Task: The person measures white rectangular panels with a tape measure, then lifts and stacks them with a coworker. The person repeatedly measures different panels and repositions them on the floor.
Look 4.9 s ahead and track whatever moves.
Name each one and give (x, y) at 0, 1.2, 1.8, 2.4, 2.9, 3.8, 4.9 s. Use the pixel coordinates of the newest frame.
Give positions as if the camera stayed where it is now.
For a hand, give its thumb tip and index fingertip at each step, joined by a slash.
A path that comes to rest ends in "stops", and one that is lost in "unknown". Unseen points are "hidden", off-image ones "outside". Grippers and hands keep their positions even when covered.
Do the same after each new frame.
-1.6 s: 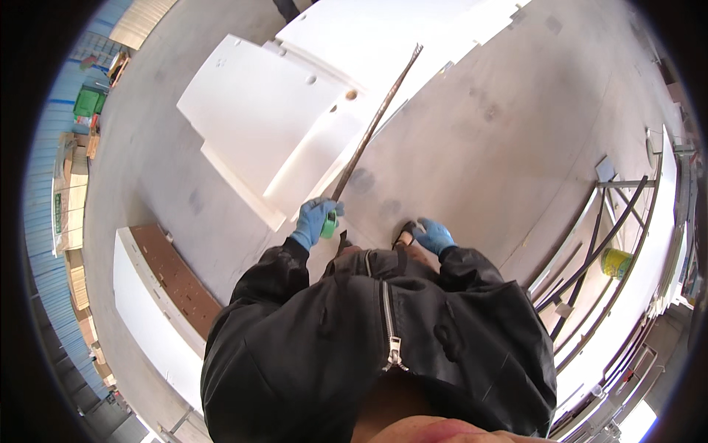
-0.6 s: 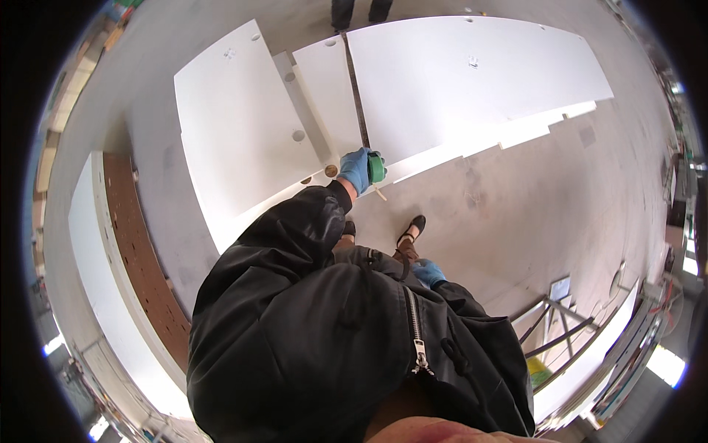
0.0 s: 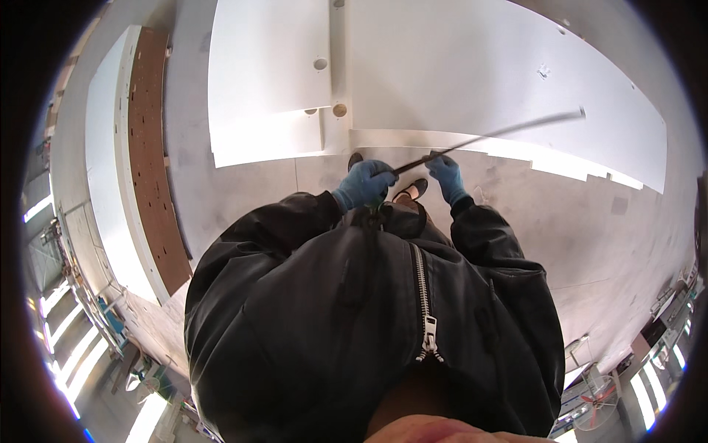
green tape measure: (376, 197) (340, 174) (348, 168) (349, 162) (398, 169) (456, 179) (498, 164)
long white panel: (498, 83) (498, 83) (498, 83) (498, 83) (498, 83) (498, 83) (544, 100)
left hand: (390, 174)/(393, 179) (349, 159)/(355, 164) (356, 146)/(364, 150) (356, 142)/(365, 143) (401, 154)/(411, 153) (458, 150)/(461, 154) (487, 138)/(493, 147)
right hand: (433, 154)/(428, 157) (440, 126)/(430, 134) (430, 125)/(421, 138) (452, 54)/(458, 50) (456, 16)/(459, 10) (553, 83)/(553, 81) (607, 88)/(612, 82)

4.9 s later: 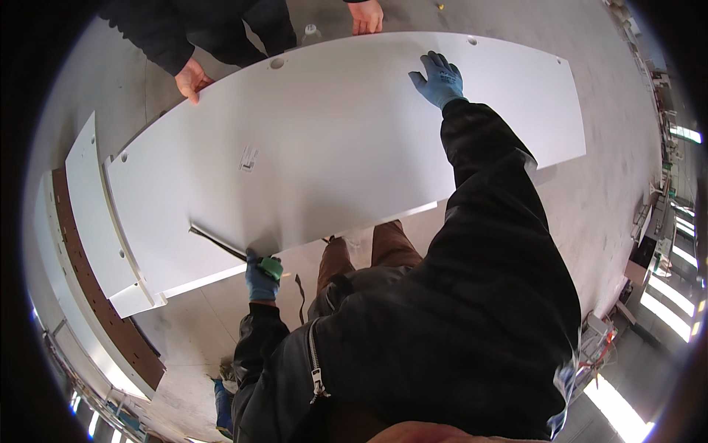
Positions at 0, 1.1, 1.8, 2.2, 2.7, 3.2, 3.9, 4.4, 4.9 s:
green tape measure: (271, 267) (275, 268) (321, 253) (326, 258) (327, 269) (324, 271) (330, 274) stops
long white panel: (332, 144) (315, 154) (321, 153) (322, 157) (328, 159) (326, 163) (326, 160) (328, 164) (333, 160)
left hand: (247, 249)/(262, 251) (250, 255)/(262, 261) (295, 239)/(309, 249) (296, 245)/(317, 252) (298, 251)/(316, 255) (296, 253)/(314, 258) (303, 258)/(323, 265) stops
right hand: (412, 74)/(424, 58) (415, 47)/(433, 47) (415, 47)/(433, 45) (436, 46)/(454, 46) (440, 49)/(447, 44) (434, 49)/(448, 47) (409, 42)/(427, 38) (403, 41)/(419, 38) (409, 42)/(424, 39)

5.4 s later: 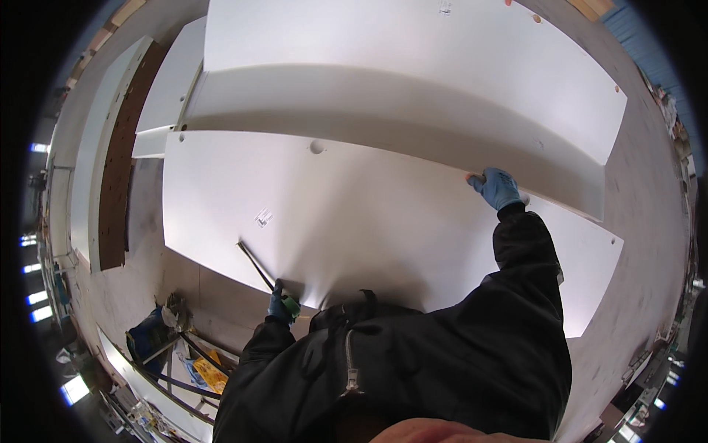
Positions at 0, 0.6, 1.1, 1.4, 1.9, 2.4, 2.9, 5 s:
green tape measure: (291, 306) (294, 298) (292, 301) (292, 302) (291, 301) (295, 298) (295, 293) (321, 399)
long white panel: (348, 221) (351, 218) (350, 219) (351, 222) (349, 221) (352, 214) (347, 214) (349, 279)
left hand: (279, 281)/(290, 292) (279, 274)/(289, 287) (279, 277)/(287, 291) (278, 276)/(287, 289) (277, 276)/(285, 291) (278, 273)/(288, 287) (277, 269)/(288, 282) (328, 385)/(337, 379)
right hand: (468, 177)/(483, 178) (475, 178)/(487, 177) (470, 175)/(483, 175) (468, 172)/(481, 170) (467, 171)/(481, 172) (469, 167)/(483, 164) (475, 174)/(492, 175) (316, 383)/(313, 381)

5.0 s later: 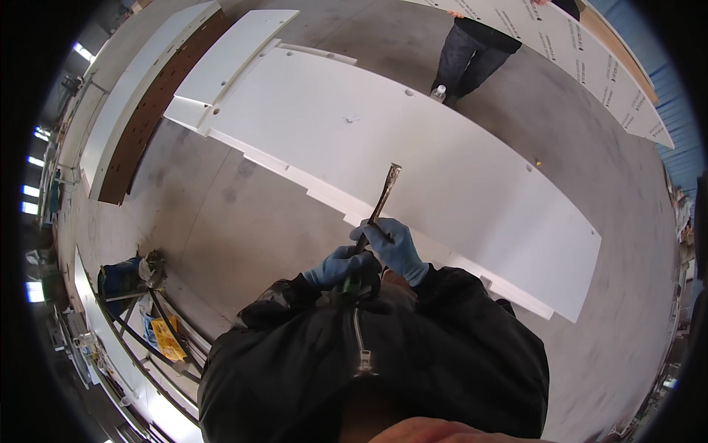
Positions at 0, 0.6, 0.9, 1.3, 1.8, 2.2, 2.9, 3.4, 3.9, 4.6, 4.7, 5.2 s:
green tape measure: (352, 279) (296, 314) (280, 318) (273, 304) (289, 244) (303, 203) (304, 181) (282, 157) (307, 155) (298, 170) (295, 168) (269, 144)
long white panel: (564, 50) (564, 50) (564, 50) (564, 50) (564, 50) (564, 50) (564, 50) (365, 129) (367, 129) (383, 154) stops
left hand: (367, 258)/(374, 262) (306, 294)/(311, 284) (289, 297)/(295, 296) (280, 282)/(287, 286) (294, 222)/(300, 229) (301, 177)/(307, 185) (302, 153)/(308, 162) (277, 141)/(284, 146) (301, 138)/(300, 150) (296, 151)/(302, 157) (294, 151)/(299, 155) (274, 130)/(277, 136)
right hand: (367, 228)/(359, 234) (310, 264)/(308, 269) (311, 232)/(308, 243) (326, 167)/(323, 175) (337, 118)/(336, 129) (347, 94)/(347, 103) (354, 88)/(354, 98) (359, 70)/(368, 61) (366, 74)/(376, 65) (346, 79)/(354, 63) (334, 89)/(338, 73) (318, 72)/(324, 61)

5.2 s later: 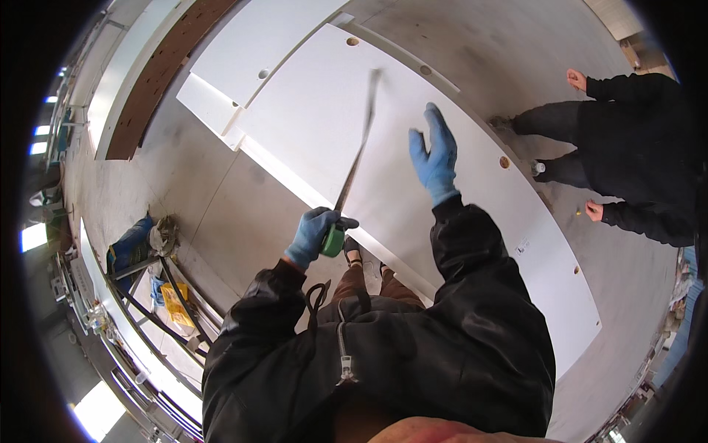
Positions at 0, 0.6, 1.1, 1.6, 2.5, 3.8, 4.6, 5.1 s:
green tape measure: (333, 240) (346, 228) (331, 235) (314, 250) (309, 242) (274, 267) (172, 131) (189, 88)
short white panel: (260, 39) (260, 39) (260, 39) (260, 39) (260, 39) (260, 39) (197, 36) (198, 19)
left hand: (340, 218)/(343, 225) (351, 204)/(353, 211) (337, 209)/(339, 217) (322, 227)/(327, 233) (318, 235)/(328, 233) (278, 243)/(288, 251) (169, 109)/(178, 107) (195, 69)/(201, 71)
right hand: (415, 133)/(427, 117) (409, 171)/(419, 153) (395, 134)/(410, 111) (399, 135)/(412, 110) (402, 131)/(417, 108) (364, 153)/(378, 131) (263, 90)/(274, 80) (268, 75)/(288, 70)

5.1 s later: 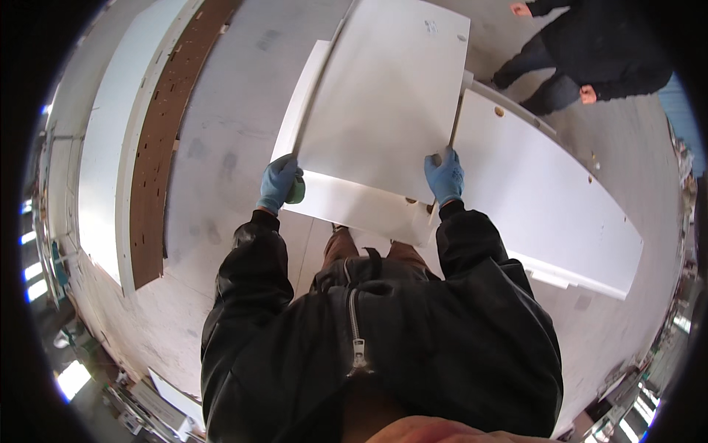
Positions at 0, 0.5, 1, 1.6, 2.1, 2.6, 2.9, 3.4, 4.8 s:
green tape measure: (295, 190) (248, 151) (246, 130) (250, 135) (252, 136) (253, 132) (285, 145) (311, 148) (321, 163)
short white panel: (385, 100) (381, 105) (376, 112) (372, 109) (371, 109) (373, 109) (380, 96) (376, 80) (425, 103)
left hand: (292, 161)/(298, 162) (274, 137)/(273, 143) (267, 125)/(264, 128) (274, 124)/(270, 127) (275, 126)/(271, 128) (275, 118)/(275, 127) (293, 121)/(303, 127) (313, 122)/(317, 127) (319, 132)/(326, 138)
right hand: (429, 157)/(447, 147) (418, 187)/(434, 176) (415, 192)/(430, 181) (415, 191)/(428, 180) (414, 192)/(427, 180) (417, 190)/(432, 178) (426, 176)/(441, 169) (438, 162)/(443, 178) (477, 180)/(469, 193)

